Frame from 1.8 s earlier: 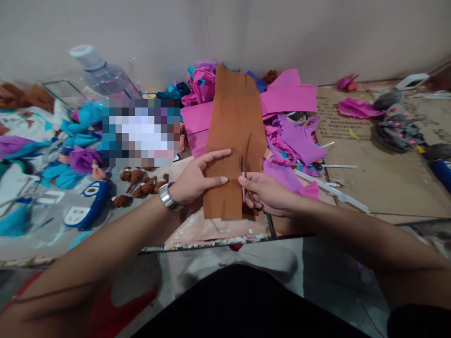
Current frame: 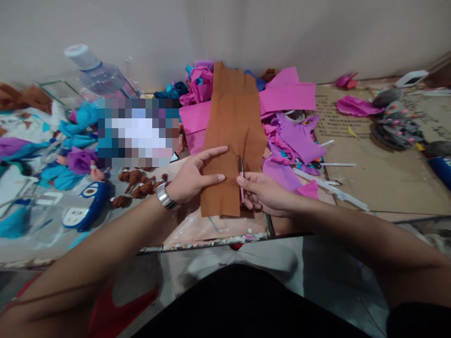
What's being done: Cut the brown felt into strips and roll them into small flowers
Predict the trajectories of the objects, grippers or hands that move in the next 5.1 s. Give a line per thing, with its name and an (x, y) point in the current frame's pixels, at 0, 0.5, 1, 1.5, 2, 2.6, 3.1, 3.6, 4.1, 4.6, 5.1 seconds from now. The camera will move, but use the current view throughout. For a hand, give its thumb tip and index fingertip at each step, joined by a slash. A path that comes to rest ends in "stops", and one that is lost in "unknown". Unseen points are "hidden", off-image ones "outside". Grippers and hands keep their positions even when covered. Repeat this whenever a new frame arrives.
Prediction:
brown felt sheet: (233, 138) (233, 138) (233, 138) (233, 140) (233, 142) (234, 147) stops
left hand: (227, 180)/(227, 150) (227, 180)/(227, 150) (227, 180)/(227, 149) (227, 182)/(227, 150) (224, 166)/(222, 158) (228, 178)/(229, 155) stops

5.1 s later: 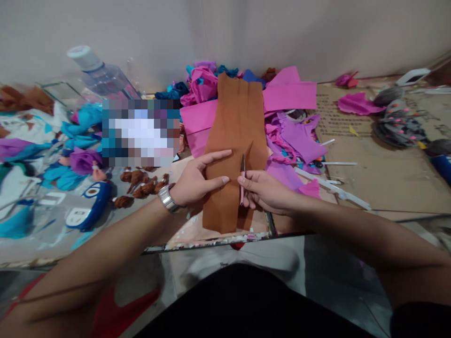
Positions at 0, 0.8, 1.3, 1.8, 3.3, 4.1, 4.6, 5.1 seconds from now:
brown felt sheet: (235, 149) (235, 149) (235, 149) (233, 155) (233, 157) stops

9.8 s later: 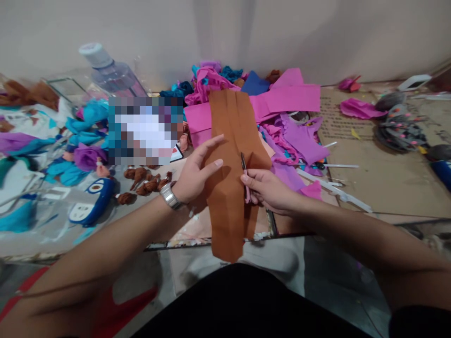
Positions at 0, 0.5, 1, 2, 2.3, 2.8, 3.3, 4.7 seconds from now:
left hand: (225, 163)/(225, 138) (230, 169)/(228, 148) (230, 169)/(226, 141) (234, 176)/(229, 143) (235, 177)/(230, 144) (235, 177)/(229, 144) (235, 177)/(229, 144) (239, 185)/(235, 148)

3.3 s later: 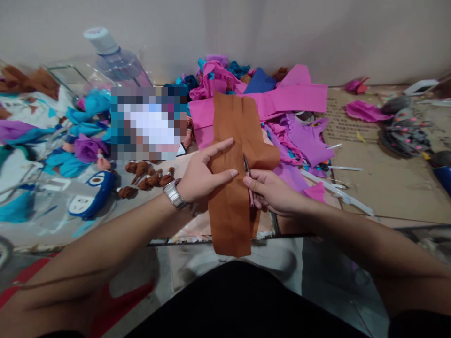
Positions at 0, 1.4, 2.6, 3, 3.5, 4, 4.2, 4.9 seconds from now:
brown felt sheet: (236, 167) (239, 169) (238, 167) (229, 175) (226, 170) (227, 159) (229, 151) (231, 150)
small pink-handled scissors: (249, 176) (251, 171) (251, 172) (244, 190) (241, 189) (241, 186) (243, 184) (245, 177)
left hand: (239, 175)/(233, 141) (243, 184)/(240, 145) (242, 179)/(239, 141) (225, 149)/(221, 124) (224, 149)/(220, 128) (225, 153)/(225, 137) (228, 159)/(225, 135) (234, 168)/(226, 131)
right hand: (240, 177)/(247, 189) (246, 169)/(253, 185) (245, 172)/(253, 186) (234, 189)/(245, 204) (236, 189)/(241, 211) (235, 185)/(237, 206) (236, 183)/(239, 204) (239, 178)/(248, 200)

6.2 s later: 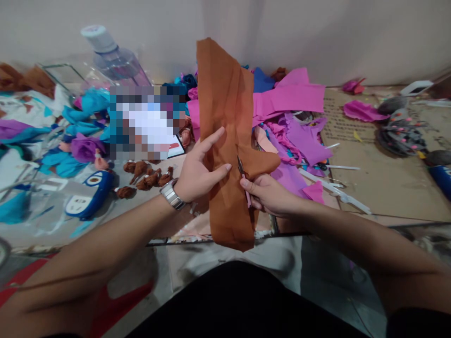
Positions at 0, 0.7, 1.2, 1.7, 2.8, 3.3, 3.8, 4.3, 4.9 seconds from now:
brown felt sheet: (230, 148) (230, 147) (234, 148) (235, 148) (237, 150) (238, 150) (237, 150) (239, 152) (241, 153)
small pink-handled scissors: (244, 177) (243, 178) (245, 176) (245, 174) (248, 173) (248, 172) (248, 173) (249, 171) (250, 168)
left hand: (233, 167)/(224, 129) (234, 167)/(225, 130) (238, 172)/(229, 132) (238, 174)/(230, 133) (241, 179)/(233, 136) (241, 180)/(235, 137) (241, 180)/(235, 137) (242, 183)/(237, 139) (243, 186)/(239, 141)
right hand: (237, 179)/(245, 198) (237, 179)/(246, 199) (240, 176)/(245, 188) (240, 176)/(247, 187) (244, 173)/(247, 182) (242, 173)/(245, 182) (243, 173)/(243, 180) (245, 169)/(245, 180) (245, 167)/(247, 180)

